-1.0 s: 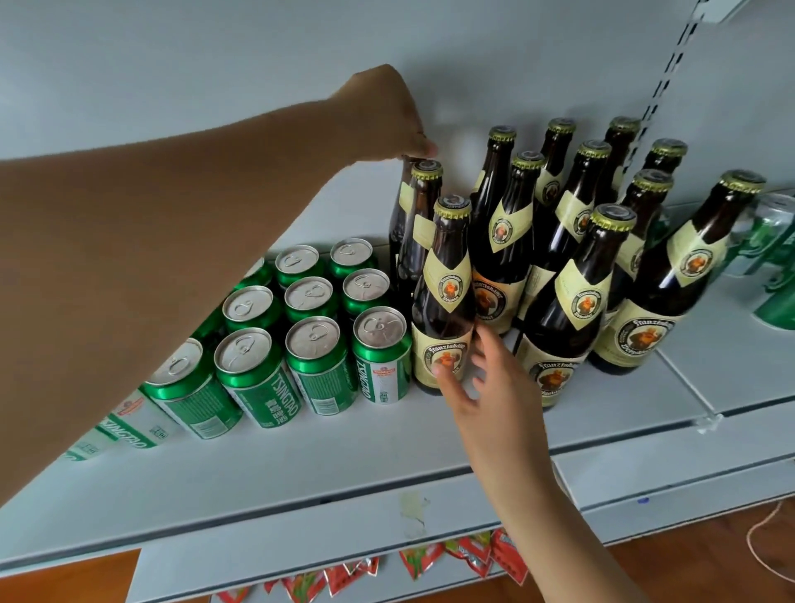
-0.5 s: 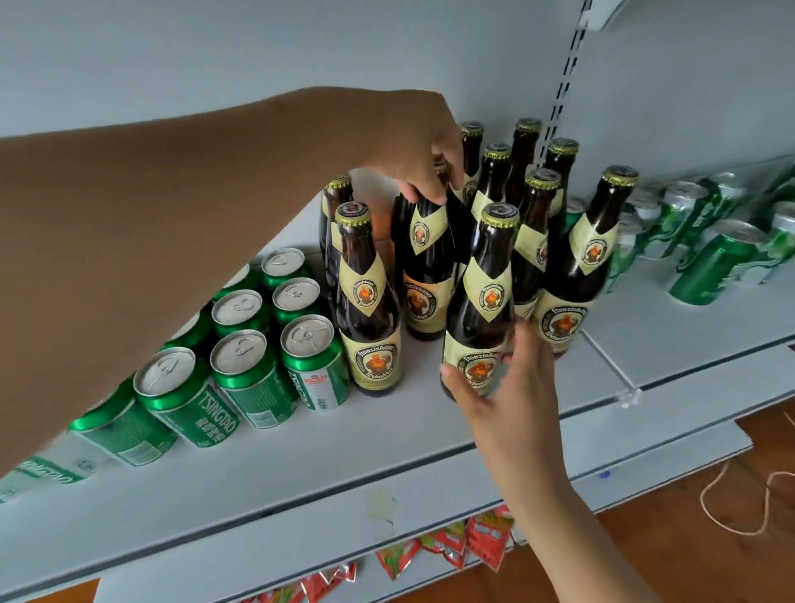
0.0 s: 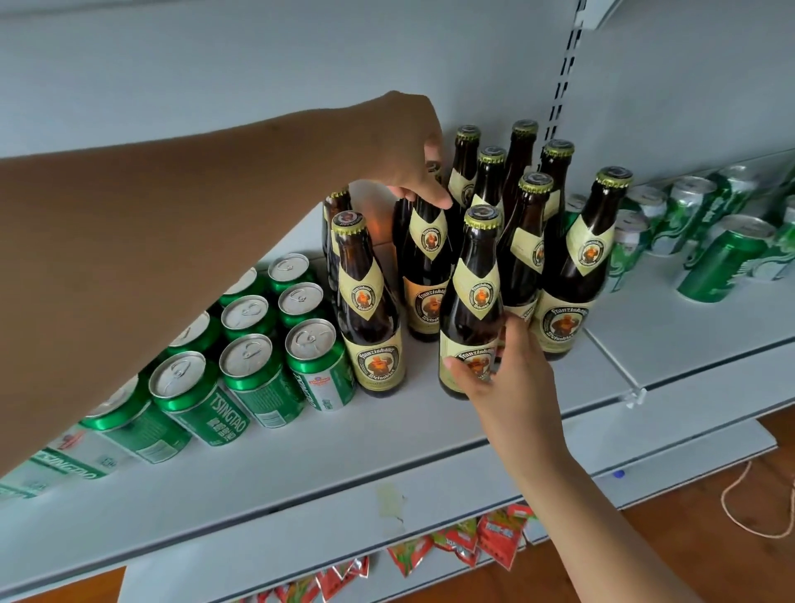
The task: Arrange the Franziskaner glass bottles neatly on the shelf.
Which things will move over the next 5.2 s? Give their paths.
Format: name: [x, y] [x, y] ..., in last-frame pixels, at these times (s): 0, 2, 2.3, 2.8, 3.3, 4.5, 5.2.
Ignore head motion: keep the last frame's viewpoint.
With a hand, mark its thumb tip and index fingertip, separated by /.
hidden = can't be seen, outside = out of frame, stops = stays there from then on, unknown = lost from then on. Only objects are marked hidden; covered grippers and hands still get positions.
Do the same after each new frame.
brown Franziskaner bottle: [402, 224] [379, 219] [395, 187] stops
brown Franziskaner bottle: [524, 255] [524, 255] [524, 255] [510, 266] [498, 276] stops
brown Franziskaner bottle: [462, 189] [462, 189] [462, 189] [462, 189] hidden [492, 197] [466, 198]

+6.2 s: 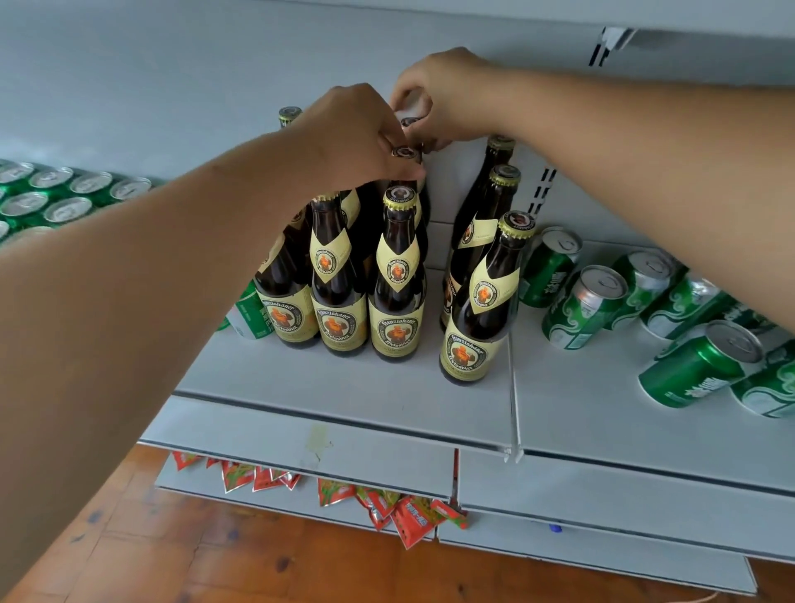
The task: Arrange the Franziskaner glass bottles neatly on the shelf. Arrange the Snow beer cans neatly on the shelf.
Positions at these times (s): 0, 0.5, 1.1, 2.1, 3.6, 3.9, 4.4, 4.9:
brown Franziskaner bottle: [405, 174] [409, 201] stops
brown Franziskaner bottle: [484, 302] [487, 298] [454, 287] [454, 282] [451, 286] [453, 282] [446, 287] [446, 287]
brown Franziskaner bottle: [478, 193] [478, 193] [478, 193] [492, 215] [472, 203] [462, 191] [445, 196] [445, 196]
left hand: [428, 167]/[410, 143] [482, 339]/[463, 332] [458, 343]/[427, 377] [458, 344]/[427, 382] [457, 351]/[426, 380] [454, 351]/[420, 378] [546, 404]/[530, 384] [578, 354]/[545, 300]
right hand: [401, 136]/[398, 114] [476, 242]/[517, 234] [485, 133]/[537, 172] [464, 121]/[495, 141] [464, 151]/[481, 144] [451, 149]/[475, 146] [667, 240]/[665, 240] [573, 323]/[593, 302]

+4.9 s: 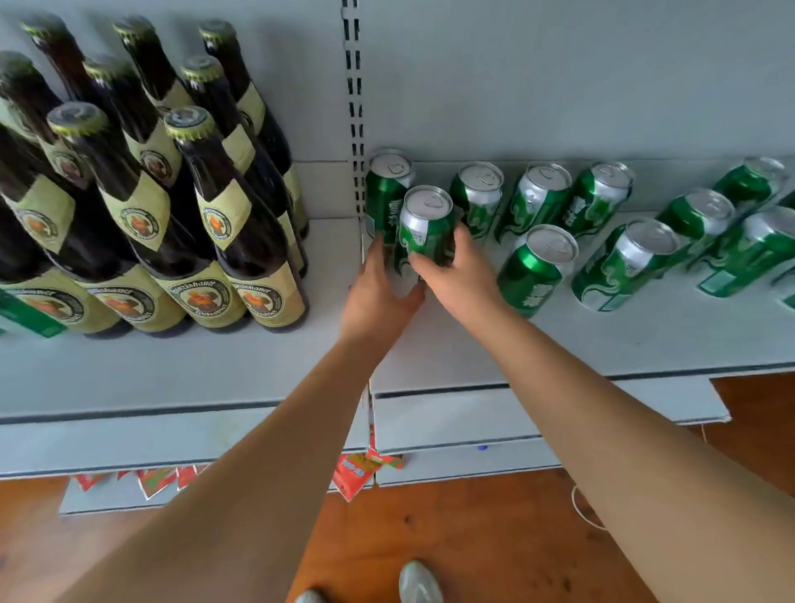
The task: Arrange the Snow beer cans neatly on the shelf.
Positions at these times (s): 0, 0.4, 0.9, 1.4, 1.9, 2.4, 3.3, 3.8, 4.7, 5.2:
green Snow beer can: [425, 230] [387, 236] [336, 218] [335, 217] [362, 206] [399, 188] [396, 173] stops
green Snow beer can: [386, 193] [386, 193] [386, 193] [387, 198] [424, 242] [426, 241] [423, 227] stops
green Snow beer can: [476, 199] [476, 199] [476, 199] [476, 199] [476, 199] [476, 199] [476, 199] [476, 199] [457, 199] [462, 208]
green Snow beer can: [537, 270] [537, 270] [537, 270] [537, 270] [537, 270] [537, 270] [537, 270] [462, 278] [423, 274] [418, 271]
left hand: [425, 286]/[389, 235] [386, 307]/[365, 274] [354, 322]/[330, 281] [364, 275]/[309, 235] [382, 235]/[331, 209] [389, 215]/[377, 206] [426, 284]/[419, 252] [444, 323]/[425, 264] [415, 283]/[380, 242] [383, 227]/[420, 225]
right hand: [410, 254]/[433, 228] [361, 261]/[393, 233] [321, 243]/[345, 214] [371, 216]/[401, 152] [402, 253]/[454, 203] [403, 277]/[446, 246] [538, 311]/[564, 289] [431, 308]/[477, 257] [457, 216]/[452, 206] [455, 219]/[407, 227]

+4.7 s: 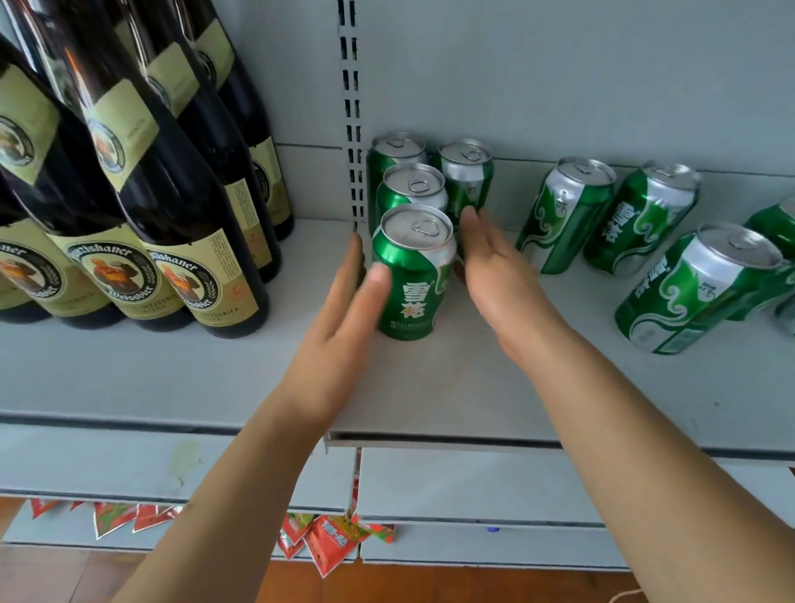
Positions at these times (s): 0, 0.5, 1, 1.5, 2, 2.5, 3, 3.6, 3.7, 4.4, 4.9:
green Snow beer can: [411, 272] [406, 270] [403, 272] [403, 275] [403, 275] [403, 275] [403, 275] [403, 275] [403, 275] [387, 271] [378, 271]
green Snow beer can: [696, 288] [696, 288] [696, 288] [696, 288] [642, 284] [507, 256] [461, 226] [465, 214] stops
green Snow beer can: [565, 215] [565, 215] [565, 215] [565, 215] [565, 215] [565, 215] [565, 215] [564, 203] [564, 208] [519, 274] [461, 275]
left hand: [393, 274]/[364, 233] [366, 208]/[419, 218] [370, 207]/[429, 224] [384, 152]/[381, 118] [553, 338]/[550, 276] [400, 226]/[411, 192] [356, 207]/[402, 207] [407, 231]/[402, 217] [409, 233]/[402, 218] [411, 311]/[369, 259] [420, 320]/[363, 254]
right hand: [465, 207]/[462, 203] [461, 208]/[403, 222] [455, 207]/[390, 234] [540, 264]/[566, 228] [616, 316]/[663, 279] [478, 285]/[509, 254] [445, 252]/[475, 213] [511, 230]/[586, 213] [520, 233]/[584, 220] [481, 307]/[528, 278] [430, 314]/[482, 257]

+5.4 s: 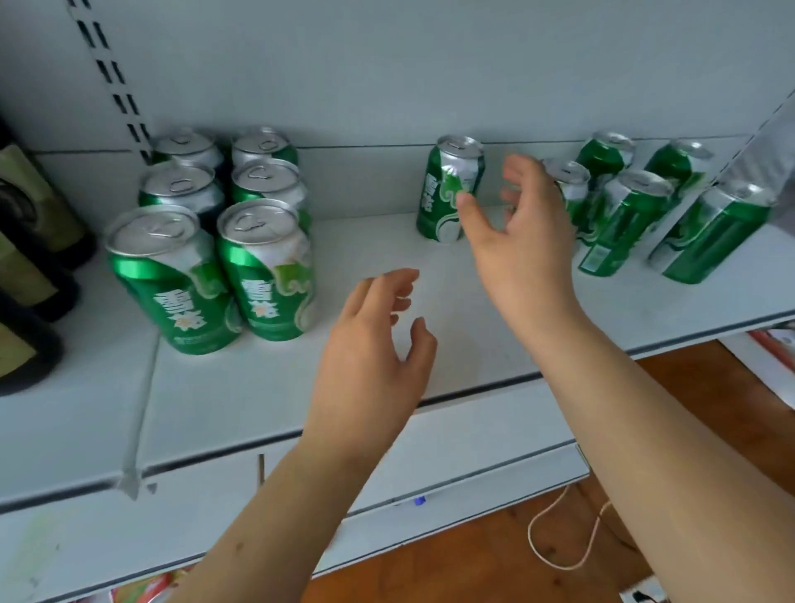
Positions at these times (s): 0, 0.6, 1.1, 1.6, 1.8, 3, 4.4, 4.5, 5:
green Snow beer can: [448, 188] [421, 180] [335, 181] [338, 161] stops
green Snow beer can: [568, 189] [568, 189] [568, 189] [568, 189] [554, 207] [369, 206] [355, 199] stops
green Snow beer can: [622, 224] [622, 224] [622, 224] [622, 224] [622, 224] [622, 224] [616, 222] [617, 222] [493, 253]
left hand: [417, 321]/[417, 274] [428, 239]/[398, 201] [383, 273]/[350, 238] [519, 259]/[495, 212] [564, 257]/[529, 201] [392, 288]/[375, 257] [618, 267]/[581, 238] [621, 262]/[579, 234] [480, 295]/[441, 242]
right hand: [462, 191]/[501, 159] [390, 182]/[432, 140] [330, 184]/[341, 117] [551, 133]/[549, 107] [549, 182]/[568, 155] [357, 219]/[368, 170] [630, 196]/[635, 173] [634, 187]/[640, 173] [492, 269]/[489, 206]

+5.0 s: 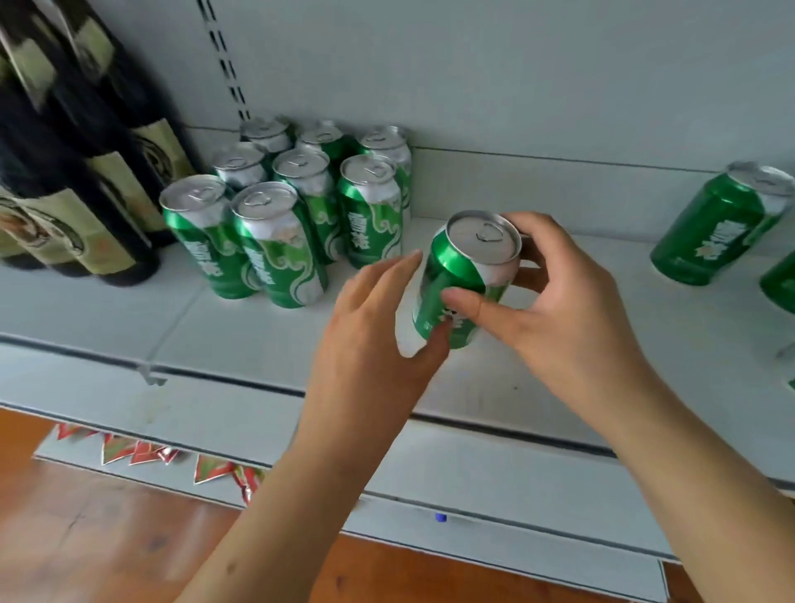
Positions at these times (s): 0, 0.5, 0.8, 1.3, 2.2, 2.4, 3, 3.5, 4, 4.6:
green Snow beer can: [465, 279] [343, 253] stops
green Snow beer can: outside outside outside outside [607, 230] [503, 194] [432, 185] [448, 174] stops
green Snow beer can: [720, 224] [720, 224] [720, 224] [720, 224] [720, 224] [720, 224] [720, 224] [720, 224] [686, 224] [435, 221]
left hand: [446, 320]/[419, 254] [252, 272]/[239, 200] [279, 242]/[282, 185] outside/[786, 311] [597, 295]/[557, 237] [457, 216]/[452, 166] [365, 181]/[364, 168] [661, 304]/[625, 255] [673, 283]/[671, 243] [446, 317]/[450, 278]
right hand: [440, 294]/[479, 227] [305, 264]/[356, 197] [379, 236]/[426, 191] outside [603, 220]/[616, 189] [475, 196]/[515, 169] [422, 171]/[464, 160] [775, 163]/outside [678, 204]/[712, 183] [399, 214]/[438, 180]

